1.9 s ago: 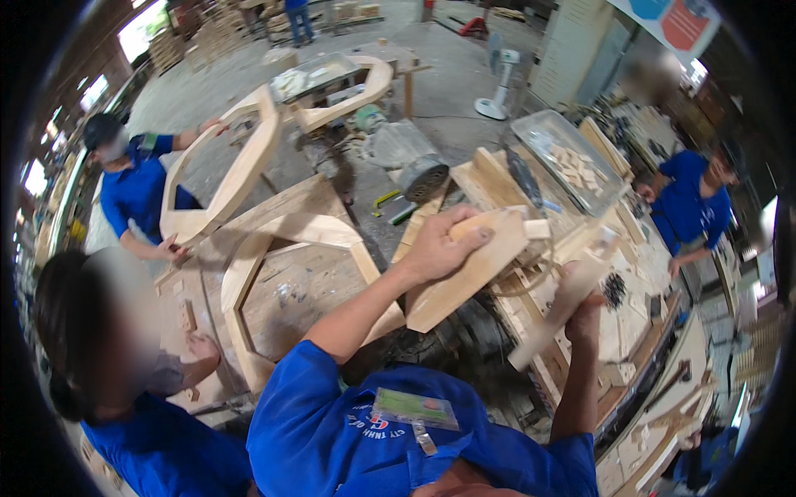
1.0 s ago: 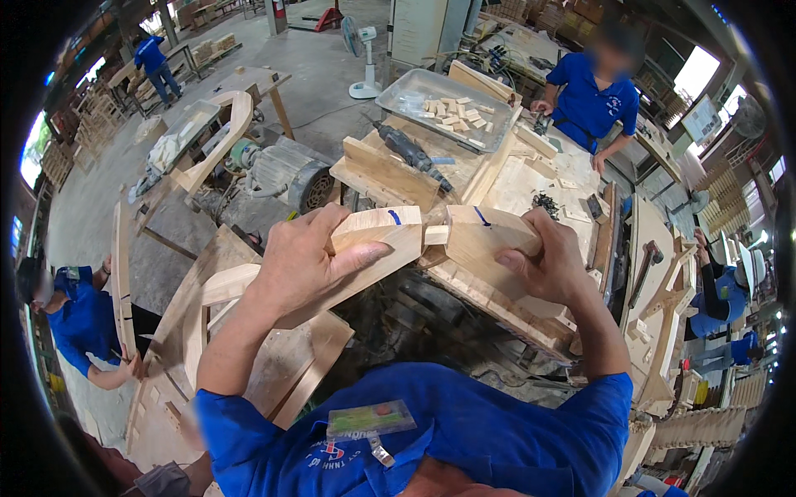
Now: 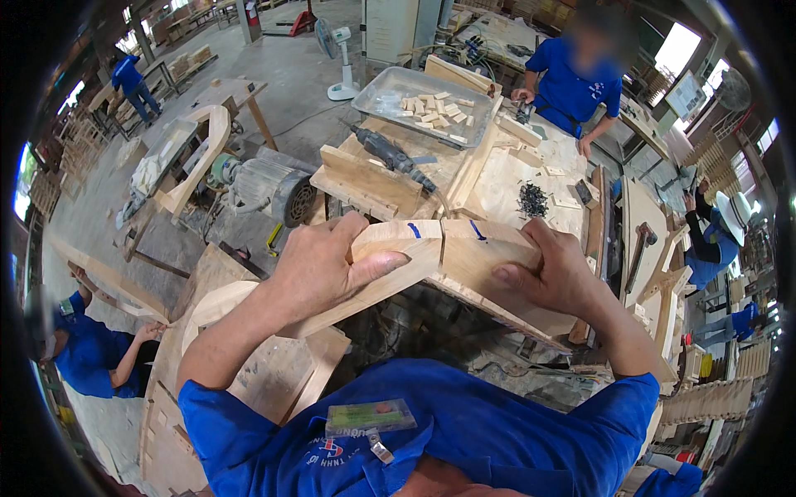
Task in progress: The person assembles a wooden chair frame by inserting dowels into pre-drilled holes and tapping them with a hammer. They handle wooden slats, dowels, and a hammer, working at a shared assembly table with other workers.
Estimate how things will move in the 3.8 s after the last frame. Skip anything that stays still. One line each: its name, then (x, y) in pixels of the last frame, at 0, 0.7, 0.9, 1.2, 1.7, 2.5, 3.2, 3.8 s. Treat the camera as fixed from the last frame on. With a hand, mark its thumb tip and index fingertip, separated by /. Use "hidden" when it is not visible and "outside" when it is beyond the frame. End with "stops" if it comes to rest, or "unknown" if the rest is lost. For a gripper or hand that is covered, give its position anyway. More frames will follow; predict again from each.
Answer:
angled wooden frame piece with tenon: (371, 270) (421, 240) (456, 247) (548, 183) (580, 181) (573, 190) stops
angled wooden frame piece: (500, 267) (527, 263) (536, 311) (563, 288) (565, 242) (569, 248) (564, 248) (571, 236)
left hand: (399, 264)/(358, 236) (438, 261)/(416, 221) (493, 263)/(465, 226) (606, 199)/(601, 149) (540, 264)/(530, 236) (529, 259)/(526, 240) (478, 251)/(477, 240) (482, 246)/(480, 240)
right hand: (497, 275)/(523, 241) (523, 278)/(535, 246) (516, 286)/(525, 269) (590, 253)/(582, 252) (582, 215)/(570, 225) (553, 279)/(547, 242) (557, 275)/(548, 248) (625, 300)/(629, 297)

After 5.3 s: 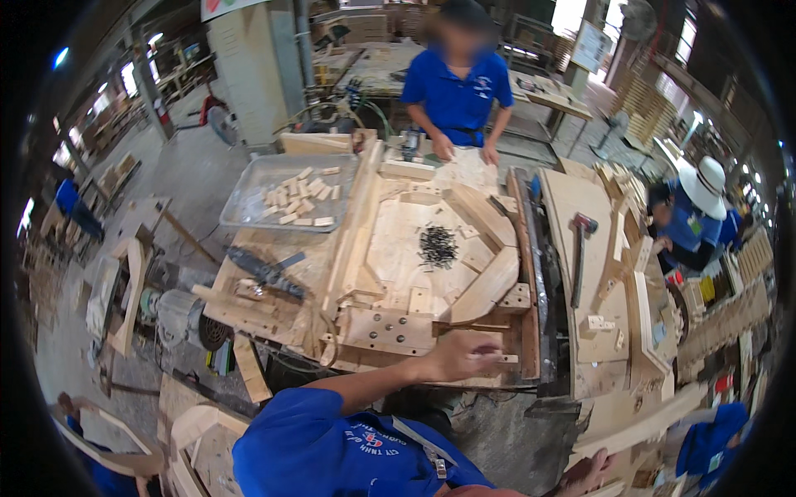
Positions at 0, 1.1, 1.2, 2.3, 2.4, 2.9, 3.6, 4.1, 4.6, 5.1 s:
straight wooden slat with tenons: (641, 420) (413, 231) (413, 228) (437, 176) (438, 179) (442, 172) (418, 175) stops
straight wooden slat with tenons: (644, 431) (484, 254) (486, 253) (477, 236) (475, 238) (465, 232) (408, 288) (386, 306) stops
left hand: (498, 362)/(499, 347) (418, 226)/(410, 231) (415, 222)/(411, 227) (439, 168)/(431, 173) (440, 171)/(431, 175) (442, 164)/(430, 159) (425, 272)/(427, 271) (401, 319)/(397, 301) (389, 316)/(389, 308) (393, 316)/(390, 306)
right hand: (606, 456)/(606, 448) (484, 272)/(484, 262) (483, 273)/(485, 263) (476, 265)/(494, 252) (474, 267)/(491, 254) (468, 261)/(485, 251) (453, 279)/(442, 251) (425, 316)/(420, 301) (420, 321)/(416, 299) (414, 330)/(410, 316)

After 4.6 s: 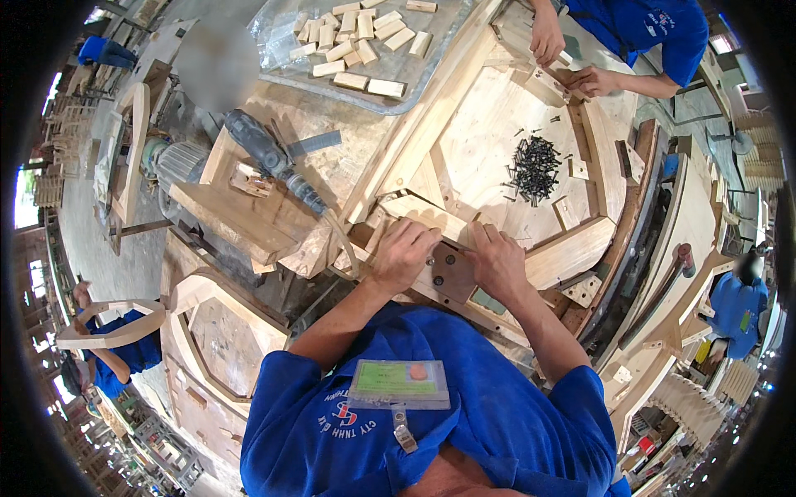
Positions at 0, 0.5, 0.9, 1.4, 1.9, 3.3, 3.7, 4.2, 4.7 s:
straight wooden slat with tenons: (430, 220) (438, 213) (442, 221) (445, 228) (440, 225) (443, 233) stops
left hand: (434, 242)/(438, 234) (439, 242)/(440, 230) (433, 231)/(444, 216) (474, 265)/(485, 237) (479, 268)/(490, 240) (297, 225)/(298, 219) (297, 218)/(299, 212) (296, 207)/(295, 200) (306, 218)/(307, 217)
right hand: (468, 256)/(475, 226) (456, 257)/(459, 237) (440, 252)/(450, 232) (541, 285)/(547, 252) (514, 279)/(523, 243) (544, 340)/(552, 338) (545, 338)/(554, 336) (490, 343)/(490, 344) (509, 342)/(502, 327)

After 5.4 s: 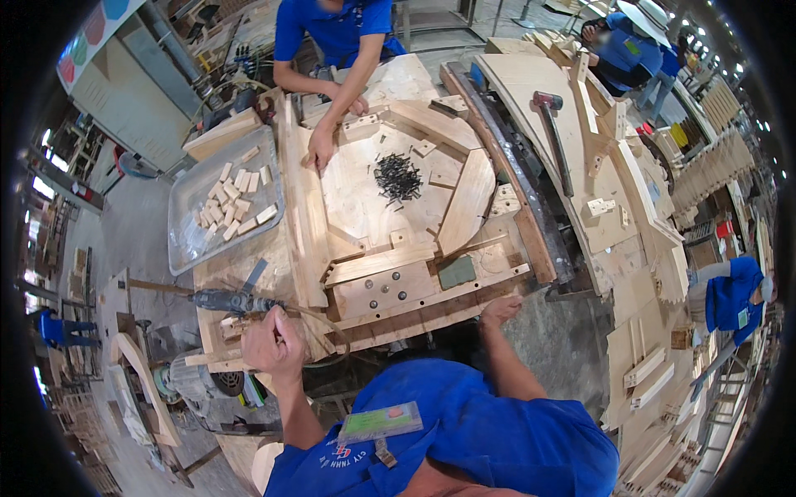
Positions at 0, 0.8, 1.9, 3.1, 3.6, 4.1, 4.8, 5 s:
left hand: (277, 311)/(277, 308) (275, 309)/(275, 306) (278, 311)/(278, 308) (325, 315)/(319, 307) (423, 263)/(412, 243) (418, 274)/(404, 250) (379, 292)/(372, 277) (296, 282)/(294, 271)
right hand: (523, 294)/(516, 296) (522, 293)/(517, 296) (524, 294)/(519, 294) (486, 301)/(493, 288) (468, 245)/(442, 226) (457, 263)/(449, 242) (462, 317)/(473, 325) (462, 317)/(473, 324)

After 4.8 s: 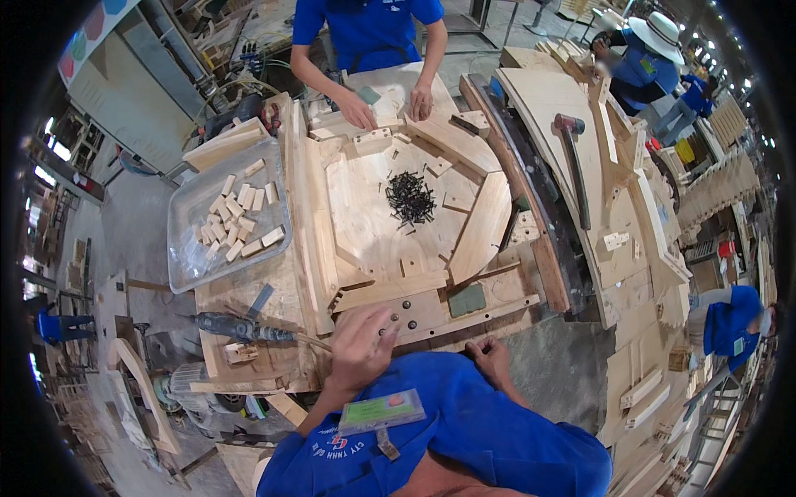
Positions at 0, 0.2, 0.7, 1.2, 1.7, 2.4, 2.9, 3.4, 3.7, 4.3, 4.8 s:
left hand: (392, 329)/(386, 314) (309, 327)/(307, 316) (233, 331)/(230, 324) (225, 345)/(224, 340) (224, 352)/(229, 350) (223, 350)/(232, 353) (223, 347)/(233, 351) (222, 346)/(230, 350) (224, 344)/(231, 349) (226, 343)/(234, 349) (232, 342)/(238, 348)

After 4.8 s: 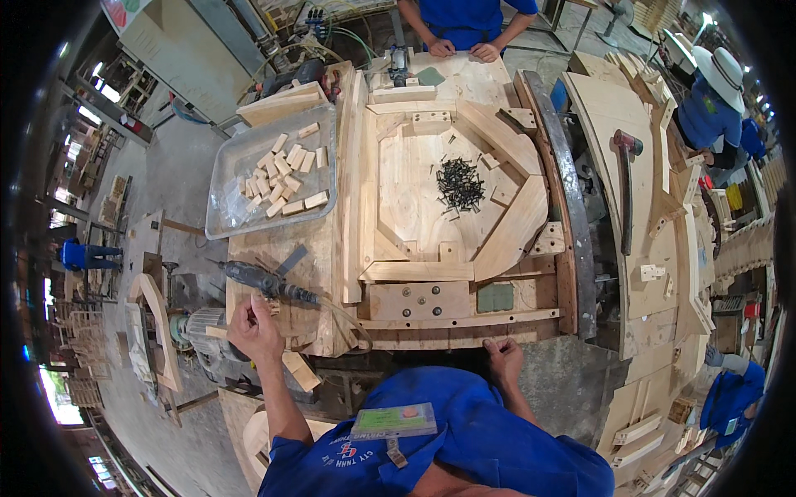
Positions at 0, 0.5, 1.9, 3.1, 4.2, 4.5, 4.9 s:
red-headed mallet: (627, 185) (627, 185) (627, 185) (627, 185) (558, 293) (585, 155) (545, 117)
left hand: (255, 295)/(259, 302) (252, 283)/(250, 290) (270, 299)/(268, 299) (263, 296)/(259, 289) (422, 279)/(418, 261) (424, 300)/(419, 277) (428, 308)/(420, 283)
right hand: (487, 342)/(495, 349) (489, 339)/(496, 346) (491, 337)/(495, 343) (398, 307)/(401, 299) (522, 316)/(526, 313) (554, 201)/(540, 224) (536, 133)/(529, 158)

